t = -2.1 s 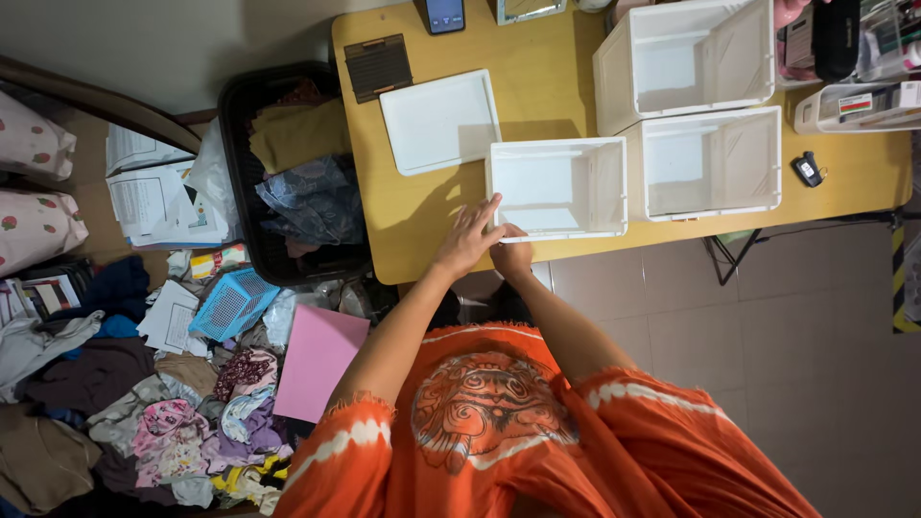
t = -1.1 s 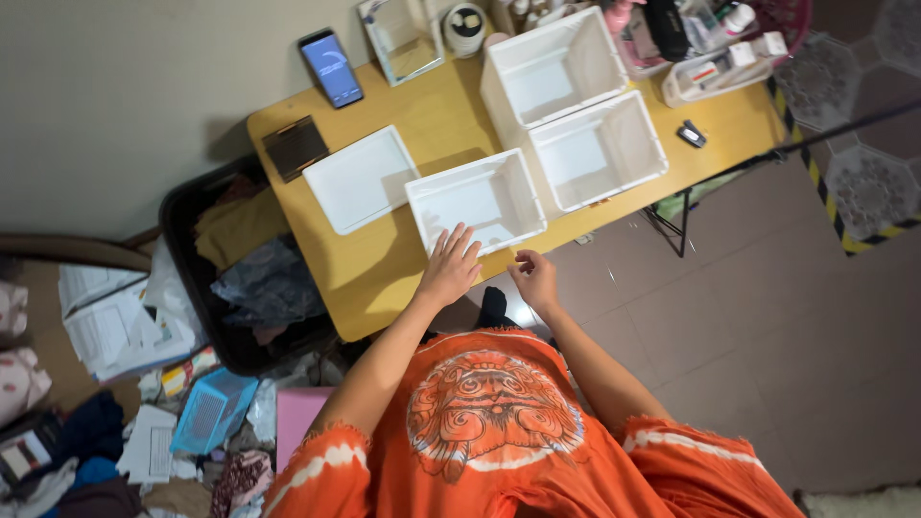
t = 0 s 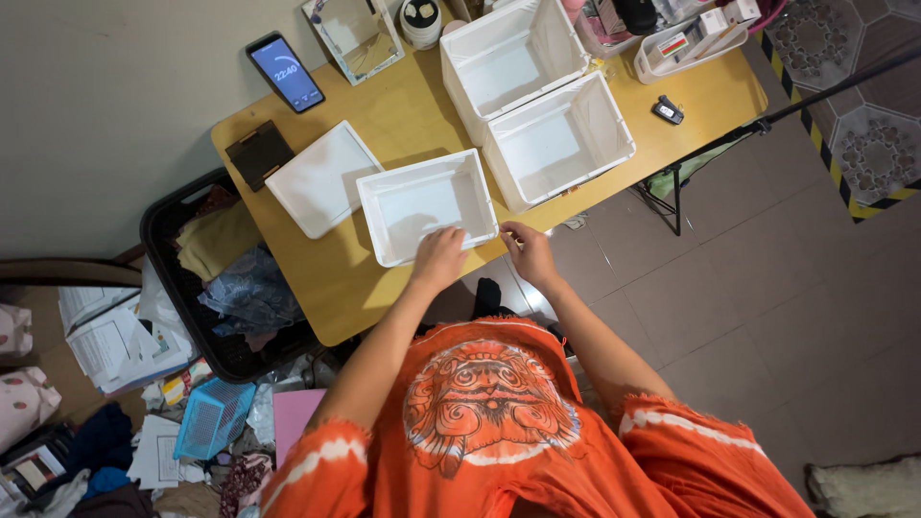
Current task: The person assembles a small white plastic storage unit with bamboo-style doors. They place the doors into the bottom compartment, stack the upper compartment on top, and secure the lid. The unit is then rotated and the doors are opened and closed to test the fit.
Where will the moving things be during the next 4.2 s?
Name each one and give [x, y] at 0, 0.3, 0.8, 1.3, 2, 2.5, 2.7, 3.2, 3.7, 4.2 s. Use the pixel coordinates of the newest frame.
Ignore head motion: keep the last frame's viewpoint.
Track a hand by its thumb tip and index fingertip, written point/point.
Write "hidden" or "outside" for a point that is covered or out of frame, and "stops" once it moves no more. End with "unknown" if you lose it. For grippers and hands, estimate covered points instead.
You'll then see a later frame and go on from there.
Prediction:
white plastic storage compartment: [427, 207] [427, 205] [426, 203] [425, 203] [423, 202] [415, 204] [414, 201] [416, 202] [399, 216] [398, 217]
left hand: [464, 253]/[462, 234] [496, 241]/[490, 237] [497, 236]/[492, 236] [498, 235]/[494, 237] [486, 265]/[476, 245] [485, 236]/[483, 232] [484, 235]/[483, 231] [484, 238]/[481, 227] [420, 266]/[413, 253] [358, 242]/[350, 239]
right hand: [503, 236]/[503, 228] [503, 233]/[504, 231] [501, 230]/[501, 230] [502, 229]/[502, 229] [507, 240]/[505, 238] [497, 242]/[487, 226] [493, 240]/[485, 224] [496, 240]/[486, 225] [485, 223]/[484, 215] [454, 217]/[463, 209]

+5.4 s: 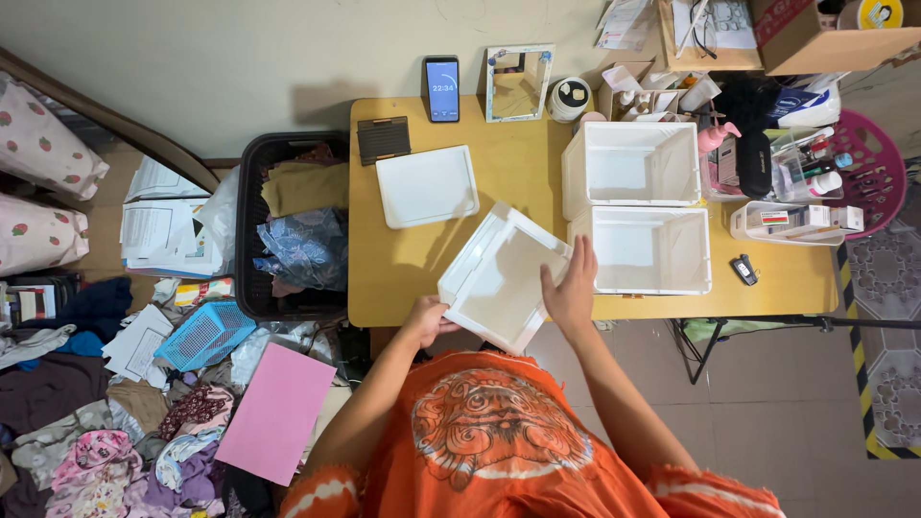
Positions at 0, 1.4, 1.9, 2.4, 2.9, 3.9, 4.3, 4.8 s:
white plastic storage compartment: [504, 278] [519, 259] stops
ribbed translucent brown door panel: [384, 141] [384, 141] [384, 141] [384, 141] [384, 141] [384, 141] [384, 141] [373, 156]
left hand: [448, 306]/[458, 300] [478, 297]/[487, 311] [482, 288]/[479, 267] [489, 281]/[473, 263] [461, 271]/[454, 253] [369, 203]/[360, 196] [356, 164]/[340, 154] [354, 157]/[345, 155]
right hand: [543, 268]/[580, 236] [553, 256]/[564, 225] [553, 290]/[570, 255] [548, 279]/[566, 243] [511, 268]/[531, 233] [402, 188]/[404, 185] [389, 150]/[394, 138] [380, 147]/[384, 132]

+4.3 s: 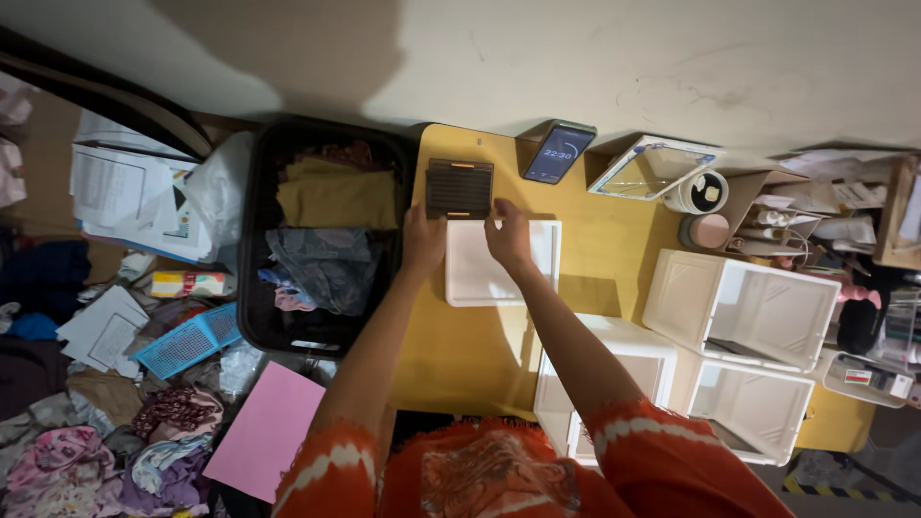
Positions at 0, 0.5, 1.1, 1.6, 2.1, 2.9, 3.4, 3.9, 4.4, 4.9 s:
ribbed translucent brown door panel: [459, 191] [457, 200] [467, 229] [542, 326] [589, 423] [633, 474] [628, 442] [617, 422] [607, 396] [604, 387]
left hand: [443, 221]/[424, 200] [441, 208]/[427, 198] [433, 243]/[428, 225] [506, 337]/[506, 313] [577, 406]/[583, 386] [654, 459]/[656, 441] [624, 434]/[622, 424] [621, 405]/[615, 397] [572, 362]/[574, 365] [568, 356]/[575, 359]
right hand: [490, 218]/[497, 201] [480, 214]/[486, 192] [497, 271]/[506, 248] [587, 386]/[597, 362] [641, 467]/[641, 441] [674, 503]/[669, 493] [669, 469]/[659, 469] [648, 441]/[639, 436] [647, 422]/[635, 416] [646, 409]/[635, 406]

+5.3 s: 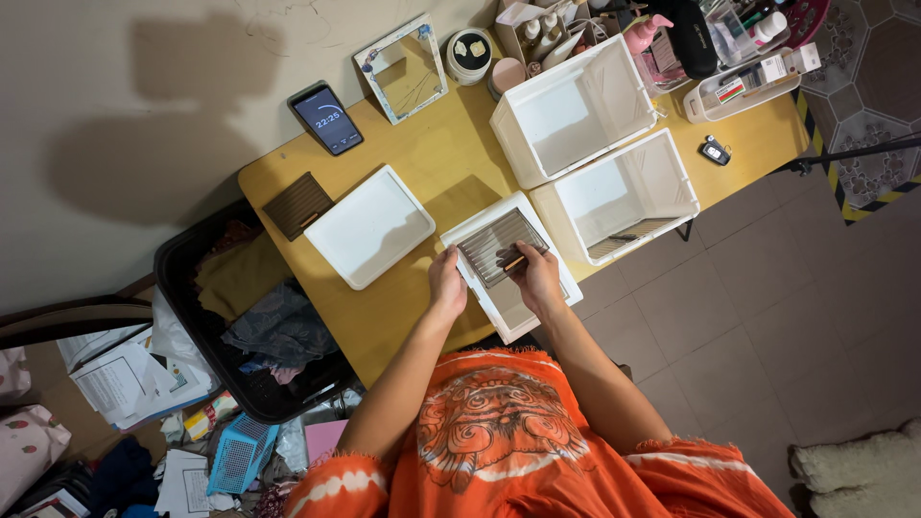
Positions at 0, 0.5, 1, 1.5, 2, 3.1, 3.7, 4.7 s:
ribbed translucent brown door panel: [502, 248] [502, 244] [504, 244] [507, 243] [504, 243] [504, 244] [498, 236] [496, 219]
left hand: [452, 247]/[462, 246] [458, 248]/[467, 246] [462, 247]/[469, 243] [465, 248]/[473, 249] [466, 248]/[472, 254] [459, 249]/[469, 249] [473, 255]/[473, 250] [472, 274]/[470, 264]
right hand: [522, 243]/[515, 247] [521, 240]/[516, 243] [501, 241]/[502, 239] [504, 242]/[508, 241] [503, 242]/[506, 243] [500, 241]/[505, 240] [507, 245]/[501, 255] [537, 267]/[551, 248]

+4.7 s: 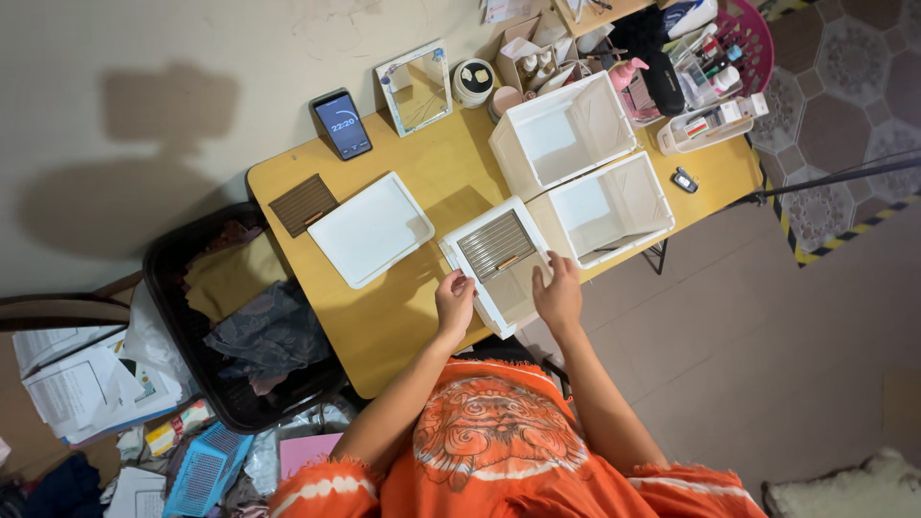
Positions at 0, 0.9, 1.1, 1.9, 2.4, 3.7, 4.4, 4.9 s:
white plastic storage compartment: [502, 266] [508, 245] stops
ribbed translucent brown door panel: [304, 206] [304, 206] [304, 206] [304, 206] [304, 206] [304, 206] [277, 225] [313, 272]
left hand: [472, 279]/[470, 270] [482, 290]/[473, 271] [480, 284]/[472, 263] [493, 282]/[472, 270] [473, 292]/[454, 281] [288, 248]/[274, 247] [259, 246]/[244, 244] [273, 295]/[260, 289]
right hand: [537, 267]/[549, 251] [559, 269]/[565, 250] [560, 266]/[562, 246] [560, 267]/[567, 230] [536, 275]/[538, 239] [323, 229]/[321, 208] [284, 218]/[280, 203] [332, 265]/[334, 244]

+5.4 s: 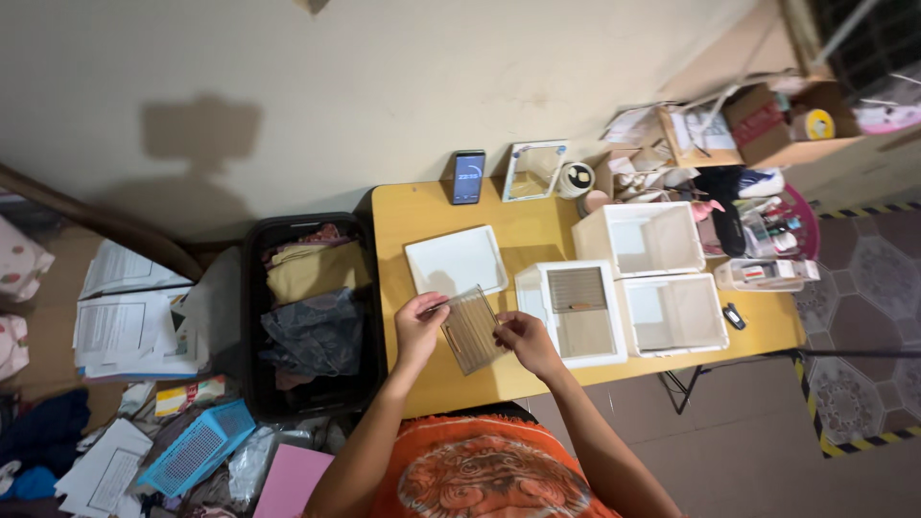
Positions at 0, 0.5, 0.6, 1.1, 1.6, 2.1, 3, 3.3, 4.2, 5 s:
ribbed translucent brown door panel: [473, 329] [521, 356] [534, 355] [567, 368] [556, 365] [542, 365] [557, 354] [562, 353] [564, 351] [570, 353]
left hand: [446, 307]/[439, 294] [515, 334]/[507, 319] [530, 348]/[522, 334] [565, 393]/[564, 388] [553, 386]/[551, 376] [535, 385]/[535, 376] [557, 365]/[552, 357] [562, 365]/[558, 359] stops
right hand: [497, 327]/[496, 318] [548, 359]/[544, 350] [564, 365]/[561, 353] [598, 390]/[600, 383] [599, 385]/[600, 374] [599, 396]/[595, 393] [628, 384]/[628, 370] [626, 381]/[623, 368] [626, 381]/[624, 368] [595, 362]/[586, 342]

